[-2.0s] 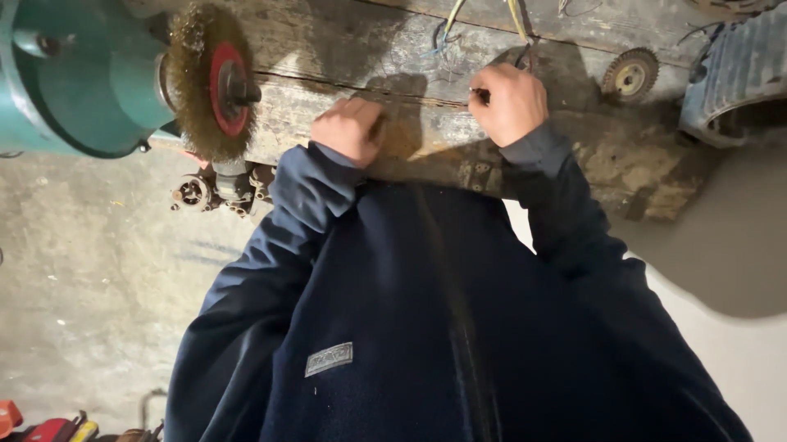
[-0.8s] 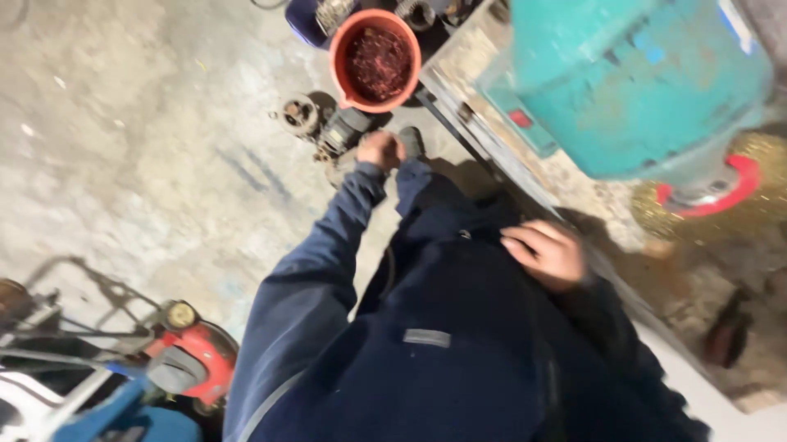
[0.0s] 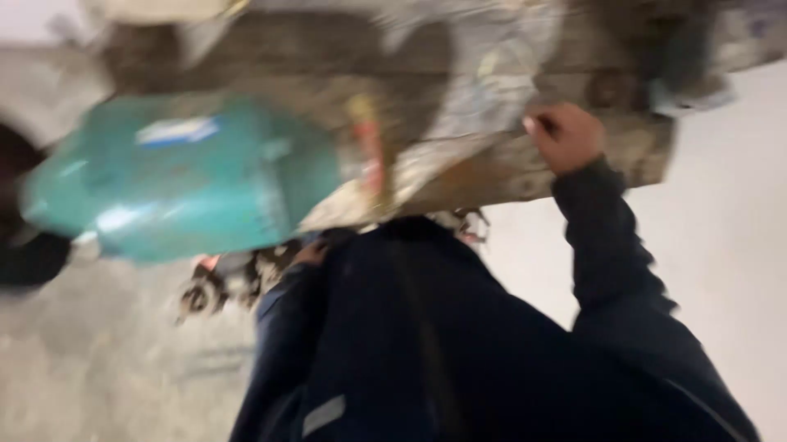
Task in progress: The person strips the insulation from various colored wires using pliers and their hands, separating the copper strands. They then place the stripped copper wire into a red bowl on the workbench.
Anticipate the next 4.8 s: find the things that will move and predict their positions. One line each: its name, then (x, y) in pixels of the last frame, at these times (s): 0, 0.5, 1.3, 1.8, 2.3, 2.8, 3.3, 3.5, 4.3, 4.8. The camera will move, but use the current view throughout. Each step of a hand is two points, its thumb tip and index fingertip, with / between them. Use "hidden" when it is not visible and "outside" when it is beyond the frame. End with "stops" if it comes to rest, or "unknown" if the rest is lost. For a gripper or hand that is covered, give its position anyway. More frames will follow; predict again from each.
red wire with yellow sleeve: hidden (514, 63) (550, 138) (526, 150) (538, 149) (530, 148) (528, 175) (535, 171) (561, 156) (556, 169)
gray wire with yellow sleeve: hidden (471, 66) (521, 168) (506, 176) (520, 150) (508, 177) (522, 200) (526, 196) (542, 176) (518, 189)
left hand: (335, 239)/(330, 234) (356, 252)/(356, 237) (489, 164)/(490, 145) (527, 171)/(517, 174) (534, 166)/(538, 141) (533, 166)/(525, 158) (547, 180)/(541, 159) (564, 182)/(564, 163) (489, 174)/(476, 202) (551, 191)/(548, 174)
right hand: (524, 121)/(535, 117) (518, 86)/(527, 79) (575, 121)/(563, 114) (546, 142)/(536, 147) (554, 131)/(550, 131) (547, 138)/(534, 136) (530, 166)/(537, 162) (525, 180)/(533, 175) (627, 121)/(606, 130) (587, 145)/(563, 142)

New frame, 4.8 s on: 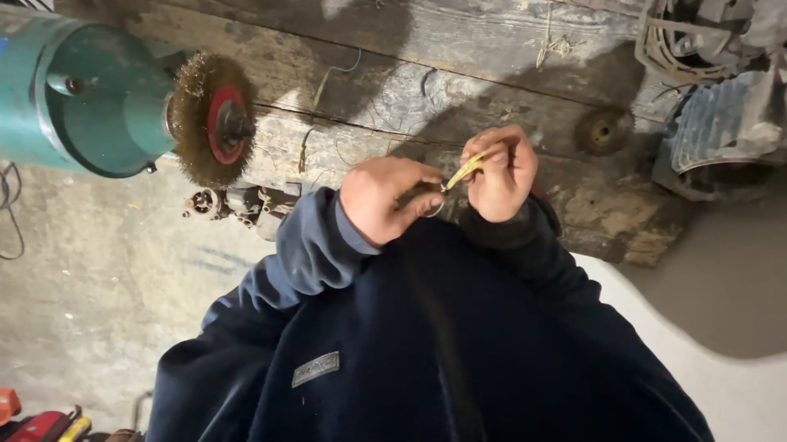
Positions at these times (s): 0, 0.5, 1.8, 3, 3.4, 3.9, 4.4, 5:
red wire with yellow sleeve: (460, 176) (458, 176) (500, 176) (484, 204) (463, 177) (402, 241) (375, 251) (382, 227)
gray wire with yellow sleeve: (445, 192) (450, 184) (392, 231) (480, 22) hidden hidden hidden hidden
left hand: (440, 200)/(438, 181) (428, 198)/(429, 180) (346, 192)/(351, 196) (466, 219)/(459, 220) (444, 205)/(443, 203) (394, 251)/(369, 250) (349, 272)/(324, 259) (329, 253)/(332, 251)
right hand: (500, 151)/(485, 144) (484, 166)/(479, 143) (533, 136)/(516, 158) (535, 161)/(512, 191) (583, 194)/(572, 188) (409, 249)/(411, 230) (395, 253)/(440, 247) (416, 222)/(408, 216)

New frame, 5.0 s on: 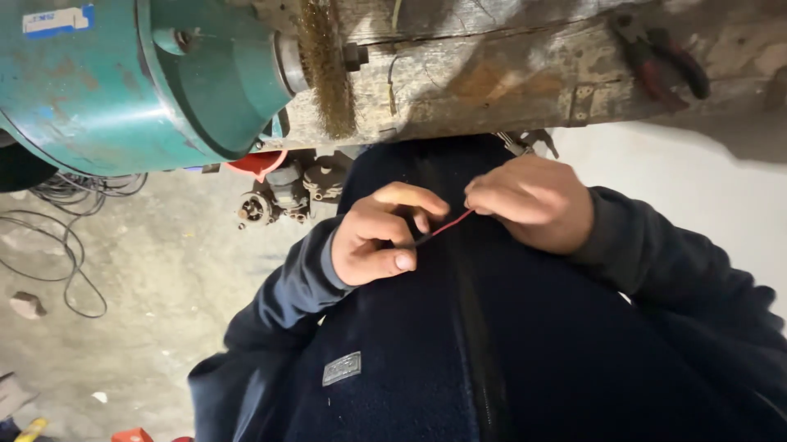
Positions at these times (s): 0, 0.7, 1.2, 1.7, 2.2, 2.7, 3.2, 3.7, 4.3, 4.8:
red and black pliers: (658, 59) (658, 59) (658, 59) (658, 59) (658, 59) (658, 59) (562, 76) (501, 124) (480, 122) (465, 131)
red wire with yellow sleeve: (451, 223) (475, 279) (431, 180) (525, 159) (469, 136) (469, 144) (446, 108) (460, 113) (460, 115) (449, 116)
left hand: (406, 267)/(402, 262) (442, 339)/(412, 323) (419, 263)/(392, 268) (481, 201)/(485, 189) (457, 147)/(462, 133) (450, 148)/(460, 151) (438, 124)/(455, 108) (448, 128)/(462, 126) (447, 128)/(457, 127) (445, 120)/(445, 120)
right hand: (483, 210)/(474, 205) (489, 273)/(539, 259) (609, 172)/(617, 175) (561, 139)/(548, 139) (489, 126)/(486, 121) (546, 114)/(523, 114) (546, 105)/(588, 64) (503, 150)/(490, 127) (480, 153)/(467, 124) (464, 156)/(456, 127)

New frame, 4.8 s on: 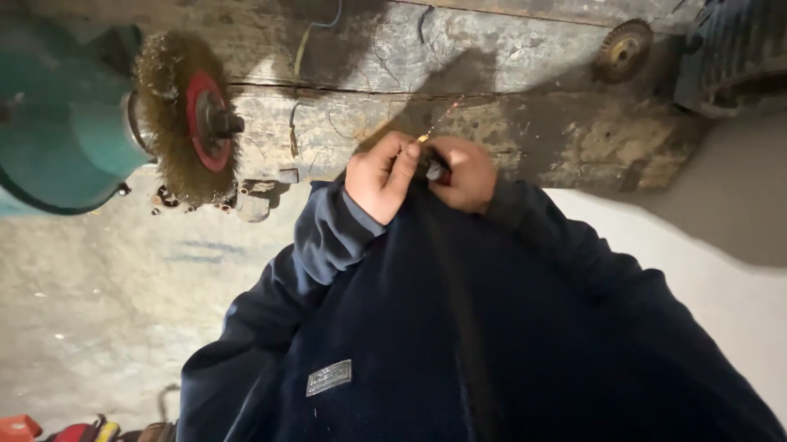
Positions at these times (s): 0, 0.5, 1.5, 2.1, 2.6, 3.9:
red and black pliers: (434, 167) (429, 167) (433, 166) (466, 189) (454, 177) (459, 150)
red wire with yellow sleeve: (419, 144) (404, 144) (400, 142) (437, 168) (431, 153) (385, 113)
left hand: (414, 148)/(415, 146) (407, 143)/(409, 143) (394, 164)/(418, 117) (438, 184)/(426, 172) (423, 172)/(425, 173) (379, 132)/(398, 105)
right hand: (429, 176)/(425, 147) (430, 176)/(432, 161) (449, 188)/(435, 143) (479, 229)/(446, 210) (456, 202)/(431, 155) (471, 145)/(481, 114)

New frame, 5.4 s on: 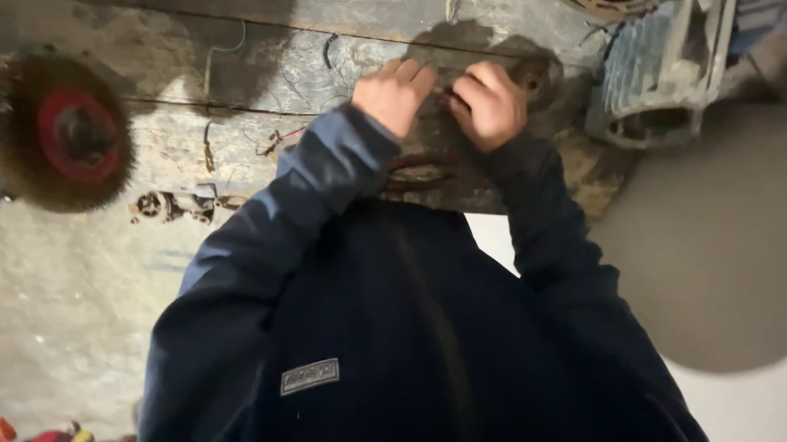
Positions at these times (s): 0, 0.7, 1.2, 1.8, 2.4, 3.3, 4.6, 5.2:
thin copper strands: (443, 90) (458, 131) (471, 166) (264, 177) (199, 149) (175, 152) (224, 178) (225, 171)
left hand: (415, 98)/(423, 84) (415, 191)/(407, 182) (460, 181)/(467, 149) (232, 177)/(243, 178) (187, 159)/(194, 131) (175, 160)/(197, 152) (227, 173)/(243, 161) (228, 162)/(241, 147)
right hand: (451, 98)/(456, 90) (507, 174)/(509, 165) (483, 177)/(498, 173) (380, 162)/(382, 157) (337, 68)/(340, 66) (251, 147)/(250, 140) (322, 94)/(308, 49) (282, 101)/(280, 95)

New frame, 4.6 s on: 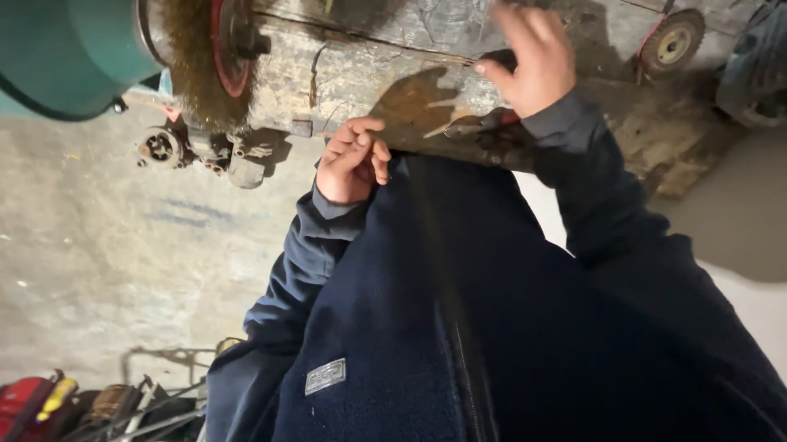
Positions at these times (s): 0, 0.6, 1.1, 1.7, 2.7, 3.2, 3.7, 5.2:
left hand: (361, 136)/(377, 124) (358, 123)/(373, 109) (339, 114)/(374, 101) (358, 117)/(380, 114) (329, 100)/(371, 91) (353, 106)/(372, 116) (364, 102)/(382, 110) (364, 120)/(380, 130)
right hand: (483, 63)/(497, 11) (439, 64)/(443, 58) (360, 154)/(362, 148) (371, 111)/(375, 99) (361, 140)/(364, 129) unknown

